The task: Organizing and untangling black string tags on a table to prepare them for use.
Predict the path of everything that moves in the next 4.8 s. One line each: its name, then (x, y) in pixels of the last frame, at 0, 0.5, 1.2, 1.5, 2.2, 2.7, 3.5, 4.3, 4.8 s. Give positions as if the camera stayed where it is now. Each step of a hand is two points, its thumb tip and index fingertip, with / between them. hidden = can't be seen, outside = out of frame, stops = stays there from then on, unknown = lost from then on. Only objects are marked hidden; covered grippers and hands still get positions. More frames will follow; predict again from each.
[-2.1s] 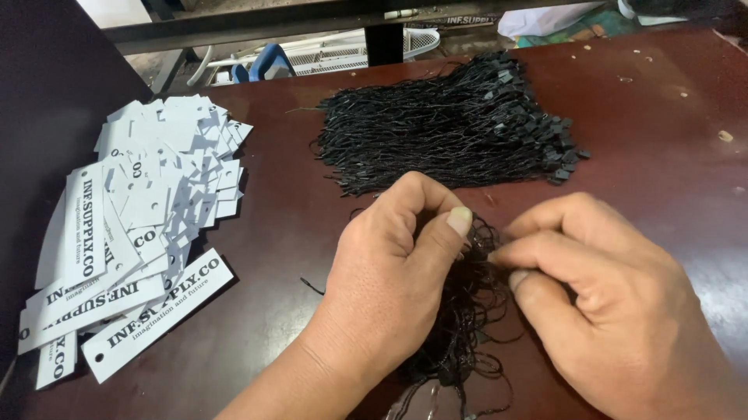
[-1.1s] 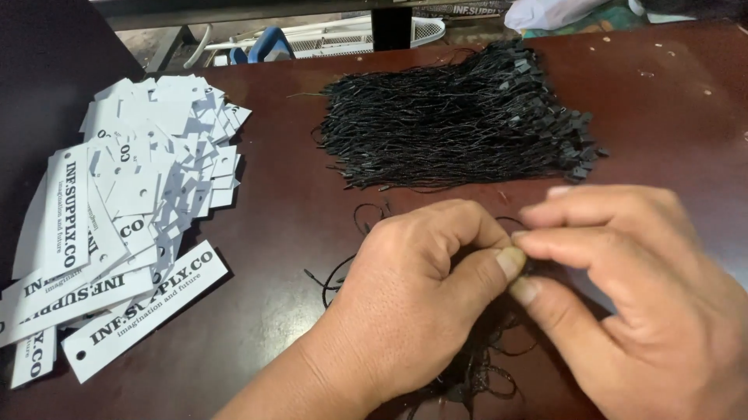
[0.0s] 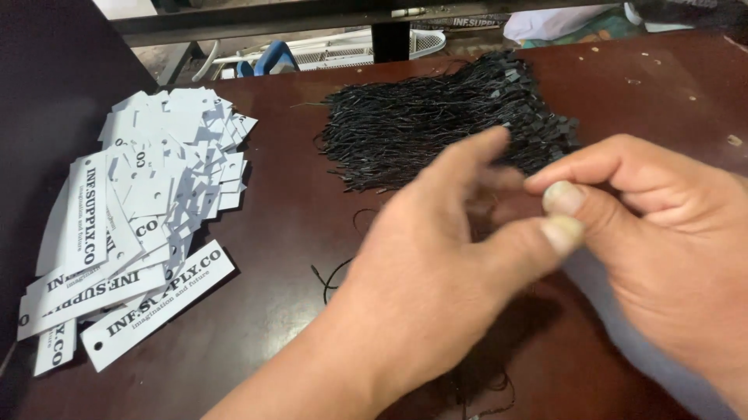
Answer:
tangled clump of black string tags: (465, 376) (451, 318) (437, 318) (415, 307) (415, 307) (415, 307) (415, 307) (415, 307) (449, 336)
black string tag: (524, 196) (529, 206) (507, 202) (488, 188) (461, 177) (459, 176) (453, 181) hidden hidden
left hand: (568, 222)/(502, 133) (480, 220)/(474, 252) (455, 223)/(456, 234) (396, 194)/(404, 173) (337, 170)/(334, 196) (346, 171)/(351, 176) (350, 175)/(351, 187) (386, 170)/(388, 171) (440, 284)/(436, 291)
right hand: (542, 190)/(536, 185) (587, 182)/(581, 178) (580, 185)/(567, 176) (591, 182)/(575, 170) (580, 143)/(582, 146) (574, 148)/(569, 151) (557, 159)/(558, 163) (537, 209)/(526, 195) (519, 257)/(532, 276)

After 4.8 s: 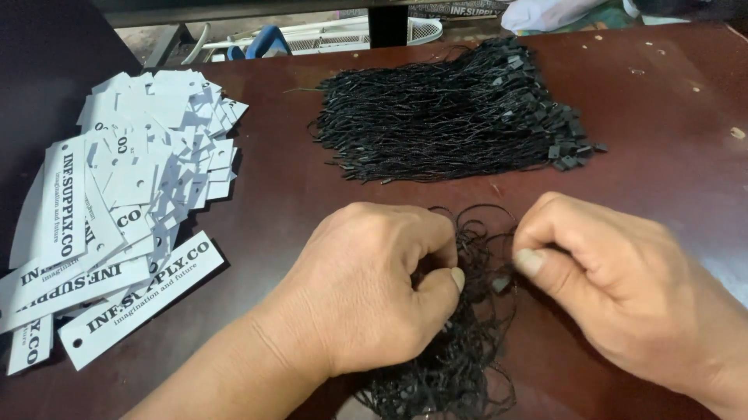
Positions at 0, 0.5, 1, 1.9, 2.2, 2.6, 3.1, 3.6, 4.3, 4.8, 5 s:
tangled clump of black string tags: (450, 333) (447, 325) (450, 338) (449, 333) (455, 359) (448, 342) (451, 347) (439, 334) (455, 351) (444, 332) (441, 333)
black string tag: hidden hidden hidden hidden hidden hidden hidden (488, 241) (513, 236) (504, 217) (496, 222)
left hand: (440, 278)/(434, 285) (443, 230)/(454, 224) (460, 226)/(471, 216) (433, 231)/(454, 217) (518, 258)/(508, 260) (481, 230)/(464, 255) (481, 221)/(468, 259) (454, 207)/(435, 248) (489, 236)/(480, 264) (471, 207)/(446, 242) (464, 218)/(437, 250)
right hand: (521, 250)/(534, 269) (504, 290)/(475, 283) (504, 272)/(515, 284) (515, 278)/(526, 287) (516, 260)/(532, 263) (498, 257)/(513, 232) (481, 255)/(496, 250) (524, 232)/(528, 226) (543, 222)/(551, 219) (544, 216)/(519, 205) (544, 209)/(526, 212)

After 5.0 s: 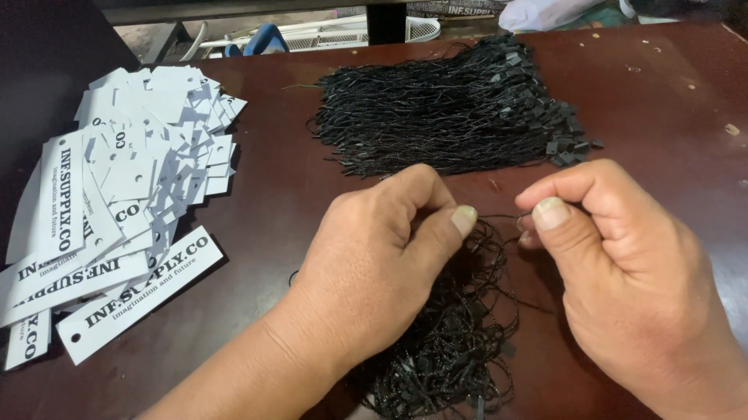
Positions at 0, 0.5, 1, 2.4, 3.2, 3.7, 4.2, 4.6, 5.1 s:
tangled clump of black string tags: (442, 327) (424, 317) (453, 362) (413, 319) (413, 319) (424, 322) (426, 326) (431, 326) (448, 355)
black string tag: (497, 216) (487, 192) (519, 229) (463, 173) (465, 165) (477, 166) (474, 167) hidden hidden
left hand: (465, 212)/(438, 243) (410, 185)/(402, 218) (501, 256)/(488, 270) (353, 174)/(352, 188) (352, 160)/(341, 170) (430, 260)/(409, 263) (408, 254)/(401, 244) (440, 197)/(436, 214) (505, 233)/(483, 185)
right hand: (544, 203)/(526, 206) (579, 183)/(572, 182) (549, 210)/(565, 189) (577, 155)/(572, 167) (584, 143)/(579, 162) (602, 136)/(601, 137) (595, 137)/(597, 136) (493, 214)/(496, 193) (492, 219)/(503, 215)

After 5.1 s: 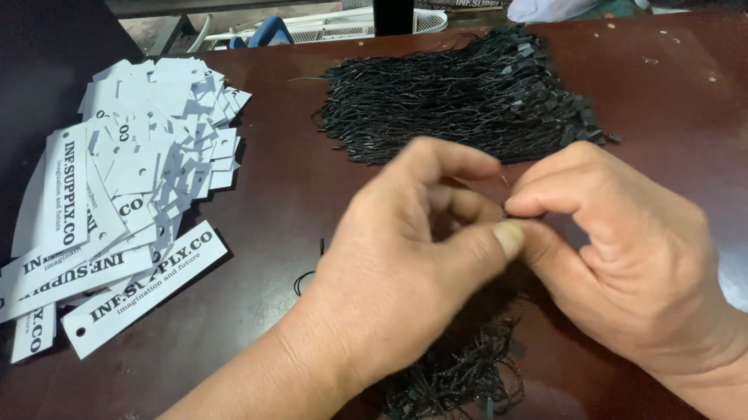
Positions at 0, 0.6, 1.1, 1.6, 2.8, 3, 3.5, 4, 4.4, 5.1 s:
tangled clump of black string tags: (456, 356) (429, 325) (460, 384) (411, 338) (411, 338) (411, 338) (411, 338) (411, 338) (438, 343) (436, 314)
black string tag: (505, 215) (504, 190) (553, 232) (507, 174) (461, 169) (460, 166) (460, 163) (464, 165) (464, 166) hidden
left hand: (518, 231)/(494, 181) (410, 226)/(452, 218) (533, 279)/(533, 307) (427, 184)/(430, 207) (342, 181)/(349, 184) (344, 172)/(350, 180) (339, 161)/(350, 162) (454, 283)/(401, 274) (461, 282)/(441, 280) (416, 216)/(430, 213)
right hand: (504, 217)/(515, 213) (580, 194)/(570, 166) (559, 199)/(561, 172) (602, 170)/(605, 157) (593, 152)/(575, 149) (594, 148)/(579, 148) (593, 144)/(580, 143) (594, 140)/(581, 141) (588, 140)/(576, 146) (477, 255)/(476, 257)

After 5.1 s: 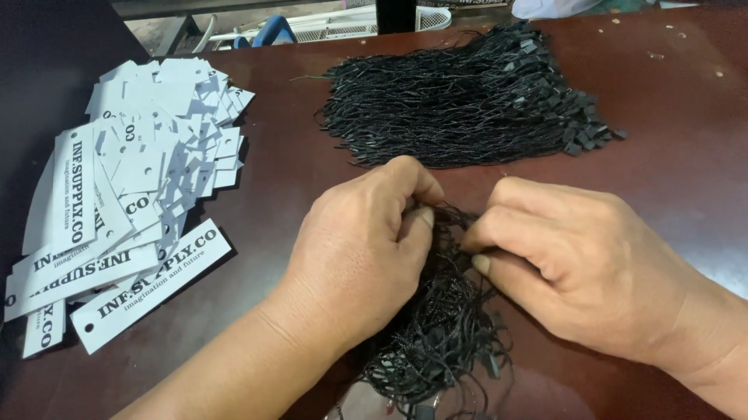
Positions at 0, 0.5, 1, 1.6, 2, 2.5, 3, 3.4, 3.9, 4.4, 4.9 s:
tangled clump of black string tags: (435, 309) (435, 310) (440, 313) (446, 329) (434, 323) (416, 318) stops
black string tag: hidden hidden (484, 228) (498, 224) (499, 189) (505, 163) (474, 166) (467, 176) (463, 166) stops
left hand: (414, 212)/(428, 209) (408, 217)/(422, 215) (420, 208)/(424, 196) (494, 243)/(486, 254) (468, 208)/(471, 231) (432, 202)/(424, 212) (361, 170)/(367, 177) (364, 180)/(364, 191) (366, 170)/(360, 181) (369, 158)/(357, 166) (452, 229)/(407, 246)
right hand: (475, 251)/(474, 253) (478, 238)/(497, 251) (514, 231)/(513, 216) (512, 214)/(510, 193) (546, 183)/(542, 163) (620, 135)/(626, 125) (582, 157)/(594, 146) (579, 167)/(570, 167) (571, 155)/(565, 161) (569, 147)/(573, 149) (561, 155)/(558, 151)

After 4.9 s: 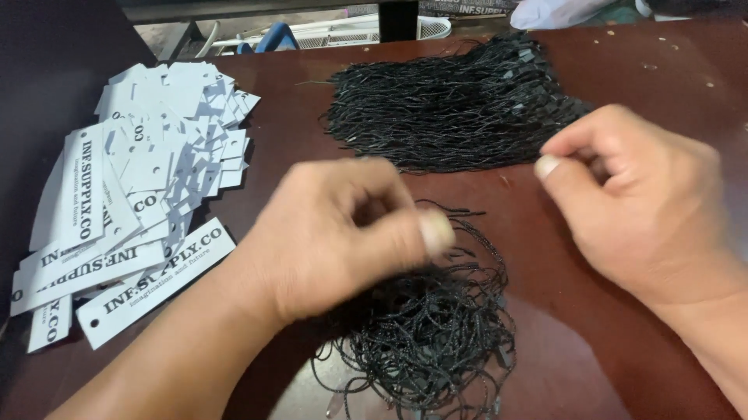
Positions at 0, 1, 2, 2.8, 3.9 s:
tangled clump of black string tags: (417, 321) (434, 308) (437, 312) (444, 313) (467, 321)
left hand: (451, 230)/(408, 247) (404, 235)/(423, 224) (409, 220)/(429, 211) (409, 217)/(432, 211) (523, 274)/(504, 150)
right hand: (555, 160)/(553, 156) (459, 238)/(450, 235) (476, 275)/(487, 269) (472, 276)/(461, 263) (497, 230)/(530, 231)

